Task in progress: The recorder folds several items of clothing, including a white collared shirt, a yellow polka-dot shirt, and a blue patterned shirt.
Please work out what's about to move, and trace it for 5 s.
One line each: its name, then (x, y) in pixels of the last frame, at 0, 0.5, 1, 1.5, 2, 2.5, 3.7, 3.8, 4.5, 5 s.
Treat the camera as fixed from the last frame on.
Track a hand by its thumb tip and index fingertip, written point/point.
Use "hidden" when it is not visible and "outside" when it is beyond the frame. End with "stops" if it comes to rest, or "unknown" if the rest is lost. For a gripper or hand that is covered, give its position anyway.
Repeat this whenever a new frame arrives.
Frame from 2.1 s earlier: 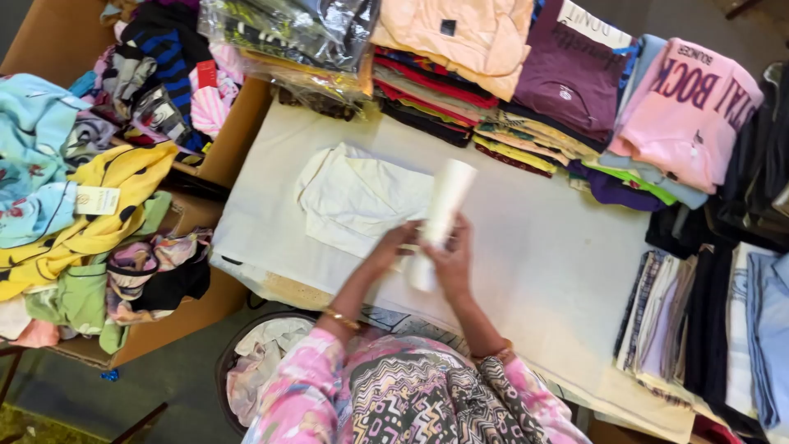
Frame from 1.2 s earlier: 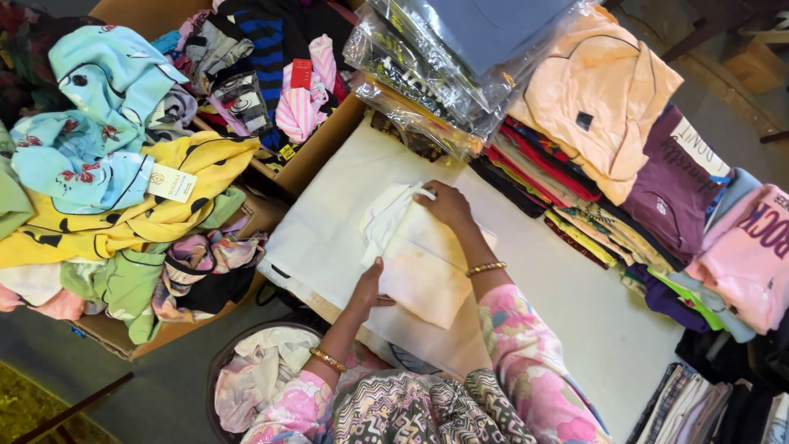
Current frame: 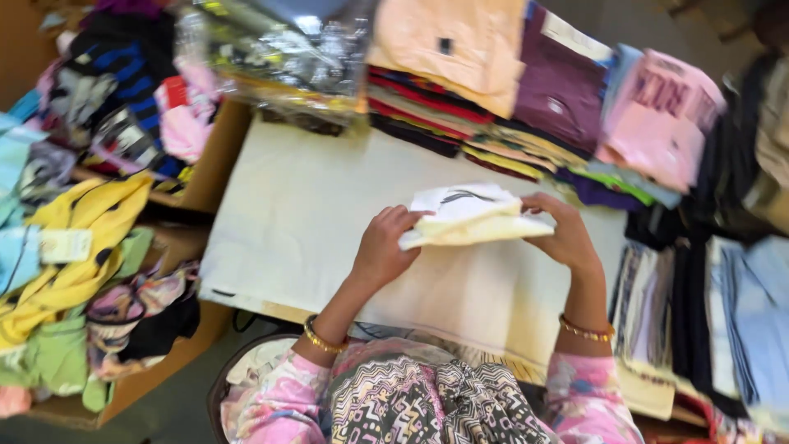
white collared shirt: (475, 216) (471, 247) (464, 245) (464, 245) (463, 245) (463, 250) (452, 248) stops
left hand: (420, 249)/(426, 218) (419, 288)/(437, 271) (420, 208)/(419, 201) (432, 181)/(426, 199) (418, 207)/(419, 202) (406, 251)/(411, 261) (418, 228)/(408, 232) (415, 235)/(408, 236) (408, 268)/(406, 268) (401, 289)/(399, 274)
right hand: (518, 231)/(518, 203) (512, 313)/(512, 292) (516, 222)/(517, 216) (512, 198)/(507, 211) (518, 219)/(514, 217) (513, 258)/(517, 251) (495, 245)/(503, 241) (498, 252)/(505, 249) (497, 277)/(495, 282) (496, 296)/(497, 281)

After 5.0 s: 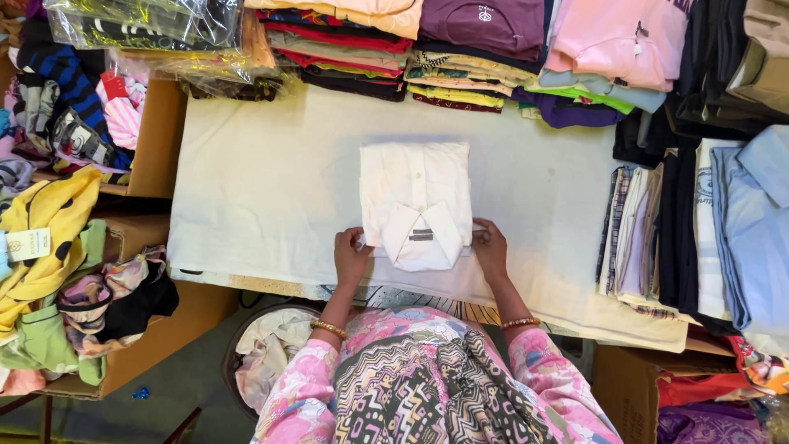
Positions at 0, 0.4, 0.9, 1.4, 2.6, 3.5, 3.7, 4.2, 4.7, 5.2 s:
left hand: (369, 246)/(364, 232) (368, 247)/(364, 226) (367, 231)/(362, 211) (365, 202)/(363, 188) (363, 190)/(365, 184) (365, 198)/(360, 181) (368, 226)/(363, 203) (371, 234)/(364, 213) (374, 233)/(362, 208) (396, 184)/(398, 160)
right hand: (471, 239)/(469, 224) (470, 237)/(464, 230) (472, 221)/(471, 204) (461, 202)/(465, 189) (466, 191)/(463, 185) (466, 196)/(468, 180) (468, 215)/(473, 197) (467, 239)/(464, 224) (473, 224)/(483, 205) (438, 189)/(449, 158)

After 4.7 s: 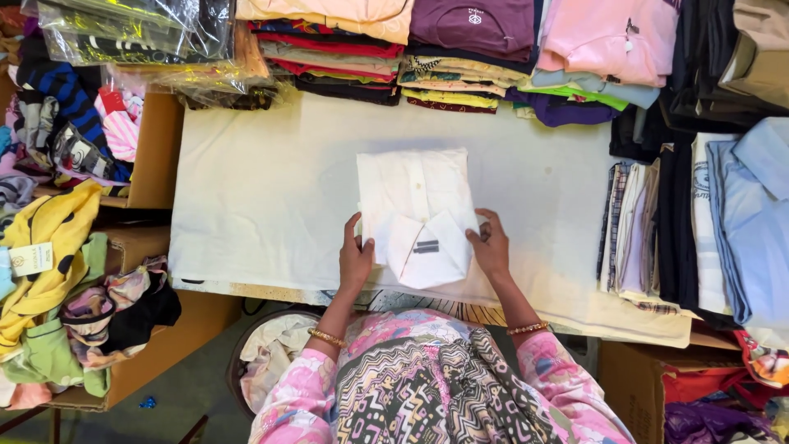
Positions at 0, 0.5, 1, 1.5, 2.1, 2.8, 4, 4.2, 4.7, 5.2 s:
left hand: (371, 241)/(358, 216) (391, 193)/(392, 168) (411, 193)/(407, 164) (369, 196)/(362, 182) (376, 206)/(364, 211) (370, 216)/(356, 203) (404, 201)/(391, 172) (404, 201)/(391, 172) (384, 239)/(373, 212) (372, 246)/(346, 229)
right hand: (469, 231)/(479, 211) (433, 196)/(443, 165) (421, 196)/(435, 164) (465, 199)/(480, 180) (456, 213)/(465, 208) (462, 215)/(469, 221) (434, 203)/(448, 175) (434, 205)/(448, 176) (450, 227)/(462, 200) (457, 249)/(471, 225)

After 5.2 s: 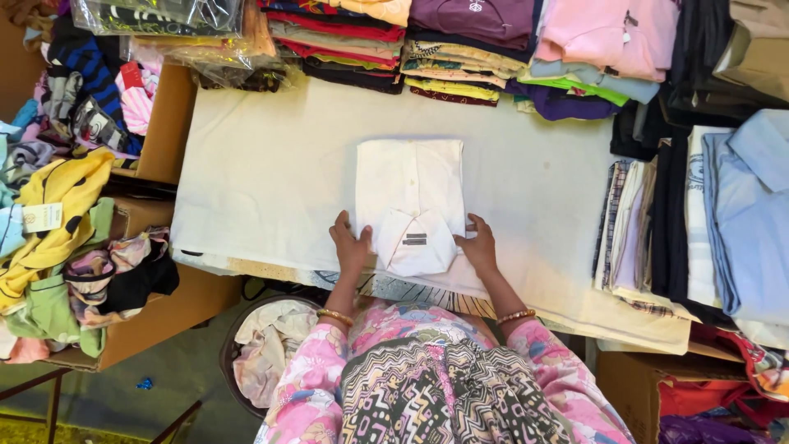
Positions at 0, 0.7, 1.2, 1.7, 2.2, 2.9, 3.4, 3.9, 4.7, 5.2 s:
white collared shirt: (411, 206) (422, 199) (437, 196) outside outside (788, 193) outside stops
yellow polka-dot shirt: (53, 216) (53, 216) (53, 216) (53, 216) (53, 216) (53, 216) (53, 216) (53, 216) (53, 216) outside
left hand: (369, 227)/(345, 210) (380, 212)/(378, 203) (394, 200)/(402, 189) (729, 233)/(739, 172) (779, 222)/(767, 179) outside outside (671, 327)/(700, 303) (353, 224)/(353, 193) (108, 161)/(93, 152)
right hand: (455, 236)/(470, 212) (469, 235)/(474, 217) (497, 222)/(488, 206) outside outside (754, 185)/outside (759, 182)/outside (778, 185)/outside (509, 210)/(515, 170) (403, 210)/(421, 166)

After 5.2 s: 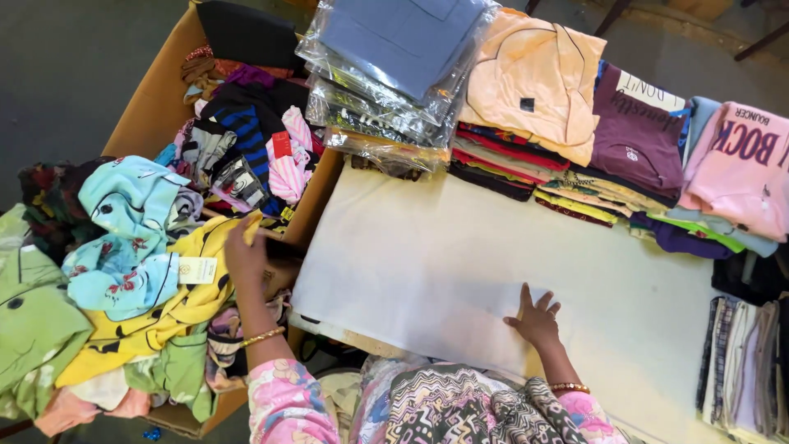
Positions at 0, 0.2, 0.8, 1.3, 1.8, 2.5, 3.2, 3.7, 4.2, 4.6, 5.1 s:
yellow polka-dot shirt: (166, 308) (160, 292) (142, 322) (632, 342) outside (578, 298) (572, 295) (581, 312) (572, 313) (569, 286) (553, 277)
left hand: (261, 230)/(249, 217) (263, 223)/(227, 204) (162, 273)/(172, 279) outside (477, 272)/(466, 249) (500, 265)/(490, 231) (438, 265)/(440, 255) (471, 306)/(466, 290) (451, 243)/(450, 236) (454, 219)/(446, 205) (429, 275)/(426, 256)
right hand: (501, 321)/(525, 283) (499, 320)/(525, 282) (496, 325)/(526, 281) (550, 314)/(572, 287) (756, 355)/(787, 345) (596, 308)/(618, 290) (631, 346)/(624, 346) (610, 326)/(635, 298) (631, 360)/(626, 346) (595, 367)/(599, 352) (603, 262)/(616, 251)

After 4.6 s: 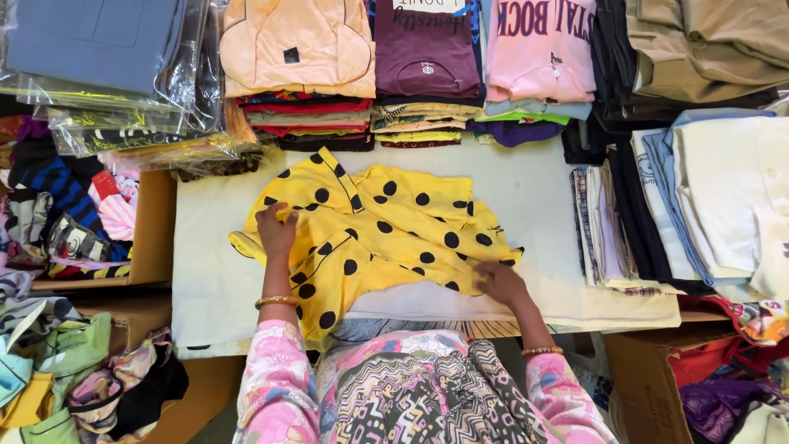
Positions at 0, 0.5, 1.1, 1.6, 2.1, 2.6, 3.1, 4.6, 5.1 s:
yellow polka-dot shirt: (376, 237) (364, 237) (372, 235) (367, 216) (366, 220) (366, 224) (374, 243) (370, 220) (389, 193)
left hand: (296, 213)/(285, 204) (298, 275)/(287, 260) (264, 234)/(225, 223) (256, 200)/(230, 186) (308, 266)/(288, 240) (319, 312)/(319, 285) (299, 368)/(327, 356) (280, 299)/(272, 288) (250, 177)/(249, 173)
right hand: (477, 285)/(476, 270) (448, 189)/(456, 174) (484, 155)/(486, 152) (469, 152)/(486, 128) (497, 278)/(479, 267) (483, 287)/(459, 274) (516, 299)/(515, 296) (493, 266)/(506, 254) (538, 171)/(541, 166)

